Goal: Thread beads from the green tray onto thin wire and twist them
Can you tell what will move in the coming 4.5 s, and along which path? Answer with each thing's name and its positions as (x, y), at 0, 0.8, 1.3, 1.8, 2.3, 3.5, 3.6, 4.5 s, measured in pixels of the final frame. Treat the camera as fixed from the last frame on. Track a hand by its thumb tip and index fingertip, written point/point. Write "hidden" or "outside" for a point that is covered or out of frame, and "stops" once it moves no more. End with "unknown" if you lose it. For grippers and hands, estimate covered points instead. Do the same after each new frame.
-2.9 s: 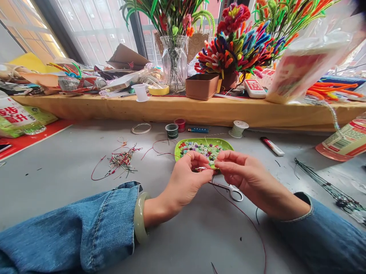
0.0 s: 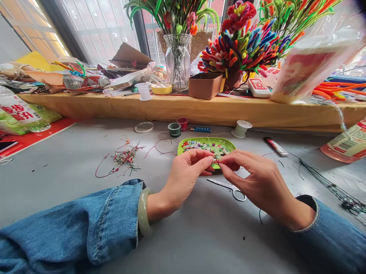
thin red wire with beads: (216, 161) (216, 162) (217, 161) (218, 162) (218, 162) (218, 161) (218, 162) (219, 169)
left hand: (214, 157)/(214, 157) (214, 158)/(215, 160) (214, 158)/(215, 159) (215, 159)/(214, 160) (215, 159)/(216, 161) (214, 159)/(215, 161) (214, 160)/(215, 162) (219, 167)/(221, 171)
right hand: (226, 167)/(220, 166) (226, 169)/(221, 166) (229, 163)/(223, 158) (225, 166)/(217, 164) (225, 167)/(221, 170) (227, 165)/(223, 166) (227, 166)/(225, 165) (226, 169)/(225, 168)

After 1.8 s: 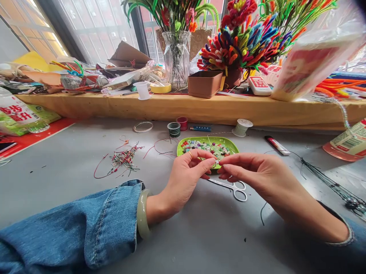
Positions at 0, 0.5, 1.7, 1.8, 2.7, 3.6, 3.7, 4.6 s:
thin red wire with beads: (218, 162) (219, 162) (218, 161) (219, 162) (220, 169) (219, 171) (219, 170) (224, 167)
left hand: (215, 159)/(215, 160) (215, 159)/(216, 161) (214, 159)/(215, 161) (214, 160)/(215, 162) (219, 167)/(221, 172) (220, 167)/(227, 174) (219, 168)/(225, 173) (227, 173)/(226, 170)
right hand: (226, 166)/(218, 164) (226, 167)/(221, 170) (227, 166)/(223, 166) (228, 166)/(225, 165) (227, 169)/(225, 169) (230, 168)/(226, 171) (230, 170)/(225, 172) (233, 170)/(228, 170)

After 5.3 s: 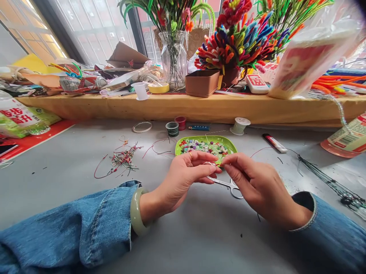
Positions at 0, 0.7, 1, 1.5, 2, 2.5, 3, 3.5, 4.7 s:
thin red wire with beads: (217, 165) (220, 169) (220, 169) (218, 170) (217, 174) (217, 173) (216, 174) (216, 174) (216, 169)
left hand: (217, 167)/(218, 160) (221, 172)/(220, 173) (219, 169)/(220, 170) (217, 171)/(217, 173) (215, 176)/(217, 175) (214, 175)/(217, 175) (213, 176)/(216, 176) (214, 178)/(214, 177) (213, 166)/(218, 168)
right hand: (225, 169)/(222, 169) (226, 169)/(223, 169) (226, 170)/(223, 170) (224, 173)/(222, 172) (223, 174)/(222, 182) (223, 172)/(218, 179) (221, 172)/(218, 181) (223, 176)/(221, 180) (223, 164)/(222, 172)

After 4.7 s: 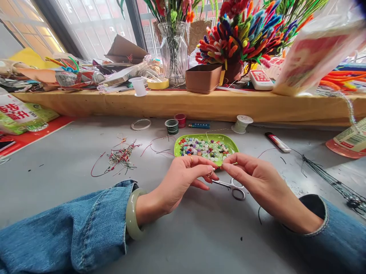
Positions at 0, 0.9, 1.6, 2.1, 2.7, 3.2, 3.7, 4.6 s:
left hand: (214, 166)/(219, 168) (216, 170)/(215, 172) (219, 173)/(218, 169) (217, 171)/(217, 169) (214, 169)/(212, 172) (214, 165)/(210, 166) (216, 168)/(208, 161) (213, 174)/(208, 164)
right hand: (224, 164)/(223, 172) (224, 168)/(220, 180) (221, 174)/(212, 154) (226, 178)/(213, 159) (229, 174)/(220, 168) (227, 176)/(219, 171) (223, 177)/(216, 169) (223, 176)/(220, 175)

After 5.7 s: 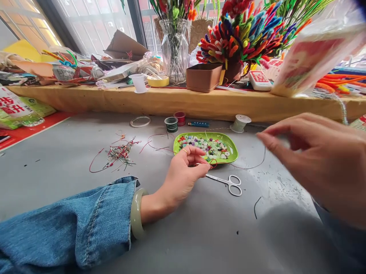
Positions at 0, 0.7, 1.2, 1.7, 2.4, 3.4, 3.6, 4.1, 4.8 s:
left hand: (209, 165)/(204, 155) (213, 164)/(205, 155) (211, 165)/(208, 158) (212, 165)/(214, 162) (213, 165)/(213, 164) (215, 167)/(217, 168) (212, 168)/(213, 169) (212, 168)/(212, 171) (211, 166)/(213, 165)
right hand: (258, 148)/(253, 145) (221, 171)/(211, 166) (221, 168)/(218, 165) (222, 170)/(218, 167) (223, 170)/(220, 169) (222, 172)/(220, 167) (224, 173)/(221, 168) (222, 175)/(214, 171) (222, 166)/(215, 169)

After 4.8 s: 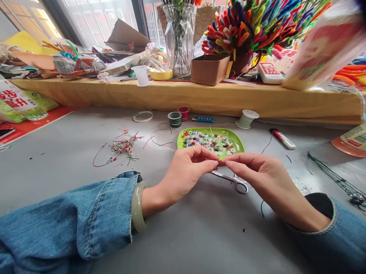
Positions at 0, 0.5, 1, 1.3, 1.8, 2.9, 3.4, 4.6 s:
left hand: (218, 162)/(220, 161) (218, 161)/(219, 160) (217, 162)/(220, 160) (219, 162)/(221, 160) (218, 161)/(217, 158) (222, 163)/(220, 162) (220, 162)/(222, 161) (222, 168)/(228, 169)
right hand: (229, 162)/(221, 166) (227, 165)/(223, 165) (225, 164)/(223, 165) (224, 164)/(221, 165) (228, 165)/(215, 159) (227, 164)/(224, 174) (233, 164)/(229, 161) (235, 167)/(227, 169)

